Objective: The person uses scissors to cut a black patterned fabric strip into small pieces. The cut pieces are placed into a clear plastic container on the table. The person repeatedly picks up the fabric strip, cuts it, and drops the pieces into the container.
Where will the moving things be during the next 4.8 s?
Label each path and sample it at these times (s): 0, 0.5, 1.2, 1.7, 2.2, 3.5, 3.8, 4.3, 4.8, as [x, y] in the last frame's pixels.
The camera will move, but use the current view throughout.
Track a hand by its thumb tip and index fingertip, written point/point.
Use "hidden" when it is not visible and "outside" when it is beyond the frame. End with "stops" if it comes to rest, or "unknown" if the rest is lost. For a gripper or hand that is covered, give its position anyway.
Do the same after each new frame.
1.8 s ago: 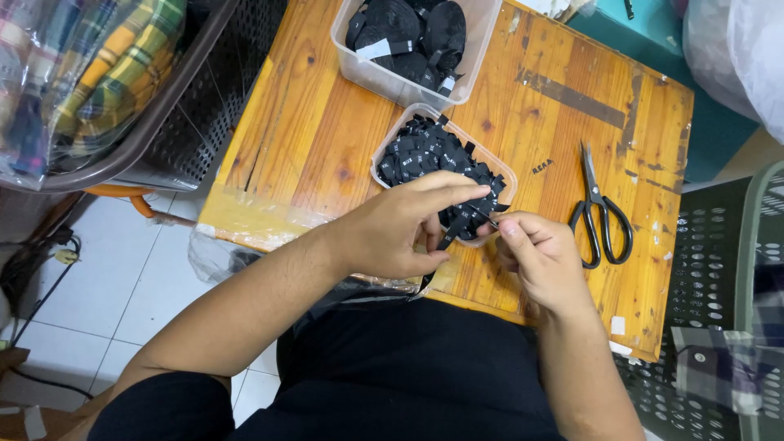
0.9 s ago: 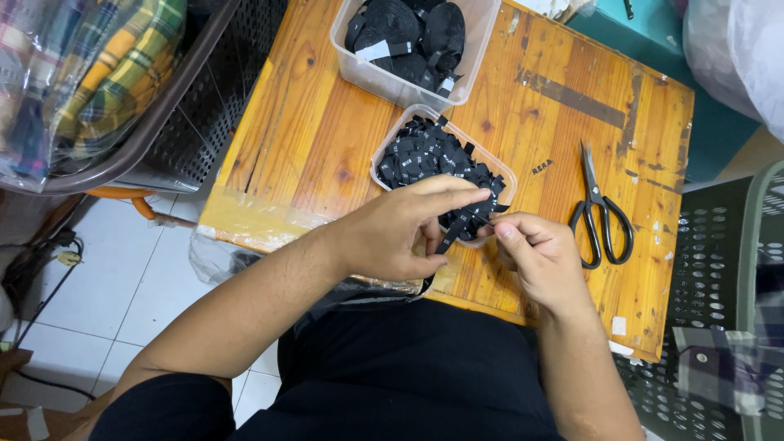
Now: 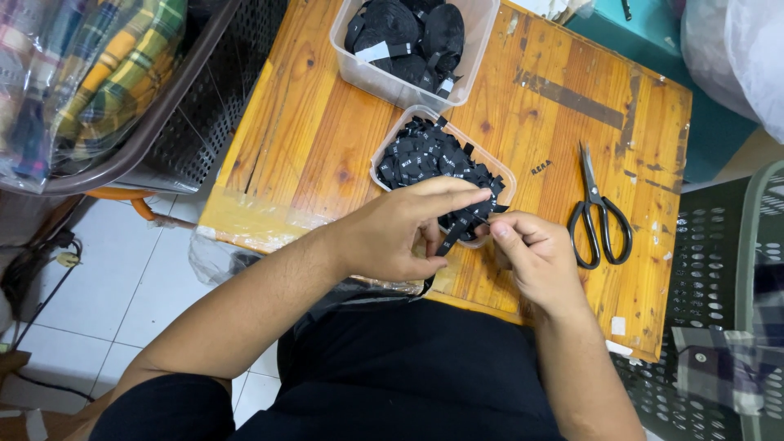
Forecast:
black printed fabric strip: [445, 245] [441, 239] [433, 242] [415, 218] [410, 213] [394, 208] [400, 203] [394, 249] [401, 257]
small black thread snips: [484, 223] [507, 216] [543, 203] [548, 203] [540, 198] [530, 197] [530, 200] [525, 206] [490, 228]
left hand: [438, 258]/[486, 197] [440, 251]/[482, 164] [452, 221]/[445, 211] [426, 173]/[419, 162] [423, 162]/[405, 161] [411, 153]/[397, 124] [406, 148]/[392, 130] [439, 191]/[449, 167] [442, 217]/[463, 174]
right hand: [495, 224]/[479, 233] [520, 216]/[495, 220] [558, 202]/[523, 206] [563, 203]/[528, 203] [555, 199]/[521, 198] [541, 202]/[514, 197] [541, 205]/[515, 198] [537, 211]/[506, 204] [502, 234]/[480, 227]

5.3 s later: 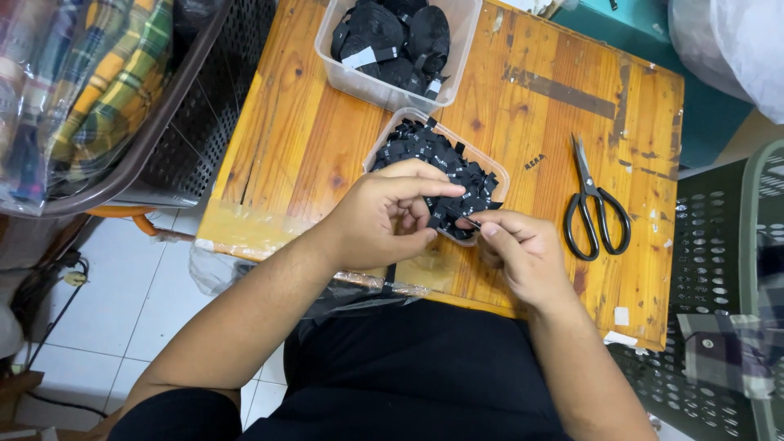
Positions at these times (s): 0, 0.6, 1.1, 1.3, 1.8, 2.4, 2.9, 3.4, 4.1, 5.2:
black printed fabric strip: [391, 271] [432, 226] [431, 226] [431, 226] [430, 225] [430, 227] [434, 222] [409, 221] [450, 229] [435, 228]
small black thread snips: [475, 224] [473, 225] [473, 224] [472, 224] [471, 225] [468, 224] [488, 217] [508, 205] [514, 210] [501, 241]
left hand: [436, 230]/[461, 191] [433, 235]/[461, 196] [430, 236]/[462, 196] [430, 237]/[461, 198] [429, 237]/[460, 196] [430, 238]/[463, 198] [434, 229]/[459, 171] [427, 214]/[456, 177] [448, 234]/[459, 190] [435, 236]/[461, 205]
right hand: [487, 227]/[463, 223] [485, 227]/[461, 226] [485, 226]/[461, 225] [485, 227]/[461, 227] [483, 227]/[462, 228] [480, 226]/[458, 228] [499, 221]/[475, 213] [504, 215]/[489, 203] [466, 225]/[503, 229] [512, 227]/[496, 264]

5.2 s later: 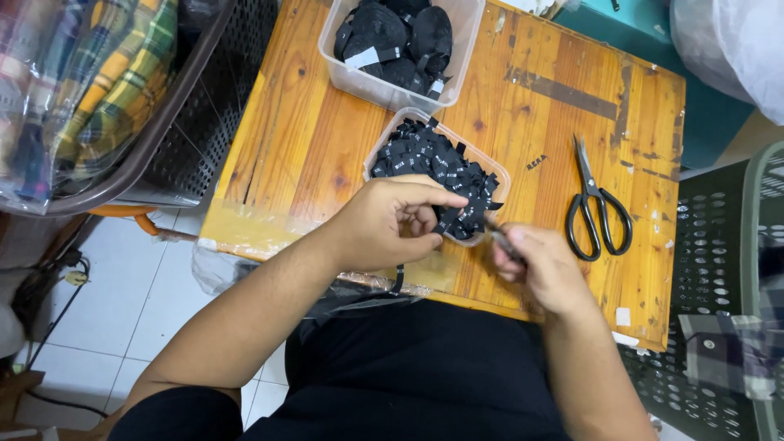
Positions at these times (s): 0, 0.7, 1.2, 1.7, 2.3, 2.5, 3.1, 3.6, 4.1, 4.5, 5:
black printed fabric strip: [439, 228] [439, 232] [440, 234] [439, 235] [440, 235] [439, 236] [440, 237] [439, 235] [449, 235] [451, 241] [446, 256]
small black thread snips: [503, 241] [483, 235] [480, 235] [478, 234] [477, 234] [475, 235] [475, 235] [485, 230] [504, 231] [495, 235] [498, 229]
left hand: [438, 237]/[465, 205] [442, 243]/[472, 194] [441, 245]/[475, 199] [440, 243]/[473, 200] [442, 246]/[475, 203] [439, 246]/[471, 204] [437, 248]/[468, 205] [436, 245]/[462, 169] [445, 247]/[469, 172] [446, 254]/[474, 186] [448, 272]/[469, 246]
right hand: [515, 228]/[498, 264] [498, 232]/[473, 254] [492, 239]/[467, 247] [491, 239]/[466, 246] [488, 237]/[466, 247] [486, 237]/[466, 247] [483, 236]/[462, 246] [497, 231]/[473, 237] [481, 235]/[479, 222] [464, 236]/[467, 230] [470, 229]/[472, 225]

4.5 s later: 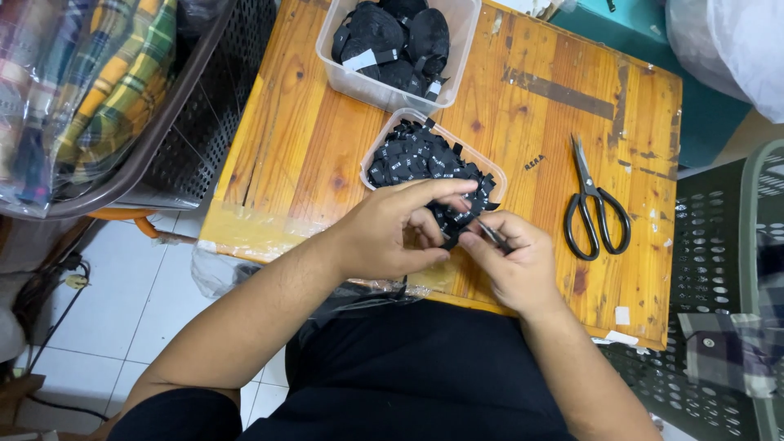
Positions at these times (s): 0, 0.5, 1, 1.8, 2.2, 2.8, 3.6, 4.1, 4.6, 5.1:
black printed fabric strip: [448, 241] [444, 256] [434, 228] stops
small black thread snips: [492, 235] [496, 229] [488, 219] [477, 235] [473, 239] [472, 240] [469, 237] stops
left hand: [444, 254]/[470, 186] [446, 272]/[467, 246] [440, 238]/[458, 201] [430, 235]/[459, 204] [429, 238]/[460, 210] [432, 241]/[464, 210] stops
right hand: [462, 236]/[465, 230] [468, 229]/[470, 225] [499, 228]/[474, 230] [488, 240]/[463, 241] [484, 244]/[460, 246] [485, 245]/[456, 245] [481, 243]/[455, 245] stops

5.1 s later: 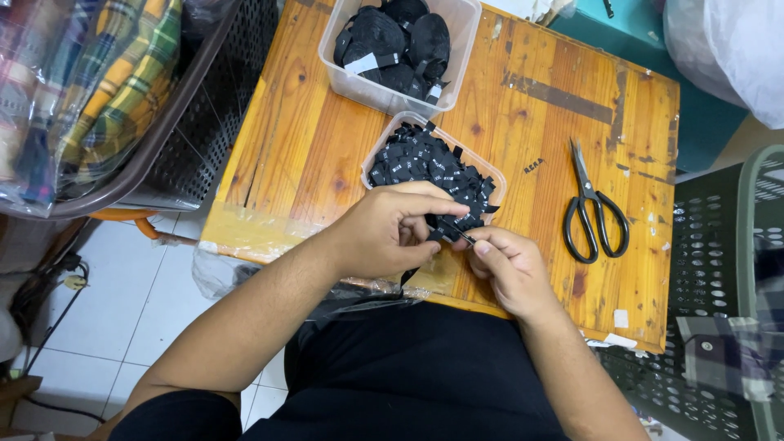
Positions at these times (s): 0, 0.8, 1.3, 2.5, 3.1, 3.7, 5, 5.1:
black printed fabric strip: [435, 235] [430, 231] [437, 230] [448, 243] [452, 246] [431, 258] [431, 231] [432, 231]
small black thread snips: [467, 239] [476, 236] [482, 236] [482, 252] [489, 247] [491, 246] [485, 234] [482, 235]
left hand: [434, 244]/[466, 210] [426, 240]/[460, 189] [434, 243]/[461, 196] [446, 257]/[473, 193] [444, 258]/[473, 213] [445, 263]/[455, 263] [438, 231]/[462, 197] [438, 234]/[463, 200]
right hand: [478, 245]/[455, 245] [488, 243]/[465, 241] [493, 243]/[466, 237] [457, 253]/[461, 234] [463, 244]/[465, 236] [467, 240]/[469, 236] [500, 238]/[474, 232] [495, 240]/[472, 232]

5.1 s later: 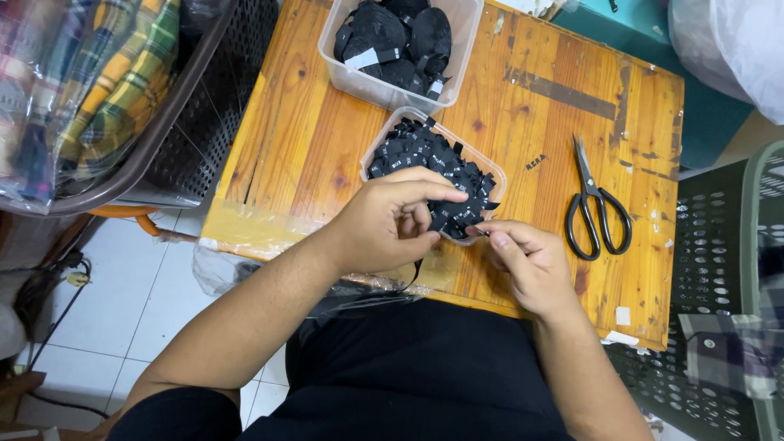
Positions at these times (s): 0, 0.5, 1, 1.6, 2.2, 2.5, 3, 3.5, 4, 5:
black printed fabric strip: [432, 228] [435, 230] [435, 232] [436, 231] [437, 233] [436, 235] [437, 236] [435, 235] [440, 231] [451, 240]
small black thread snips: [483, 232] [480, 229] [478, 228] [478, 228] [476, 228] [475, 229] [475, 230] [478, 229] [505, 220] [528, 227]
left hand: [438, 231]/[463, 197] [436, 235]/[464, 198] [434, 238]/[465, 202] [434, 237]/[467, 201] [432, 241]/[465, 202] [433, 243]/[467, 204] [431, 244]/[466, 204] [432, 244]/[467, 201] [440, 238]/[467, 178] [454, 250]/[463, 220]
right hand: [495, 237]/[472, 228] [492, 233]/[471, 229] [493, 232]/[470, 230] [491, 233]/[471, 228] [490, 233]/[469, 229] [489, 232]/[470, 228] [488, 234]/[470, 229] [491, 231]/[471, 229] [517, 224]/[492, 213] [472, 230]/[513, 247]

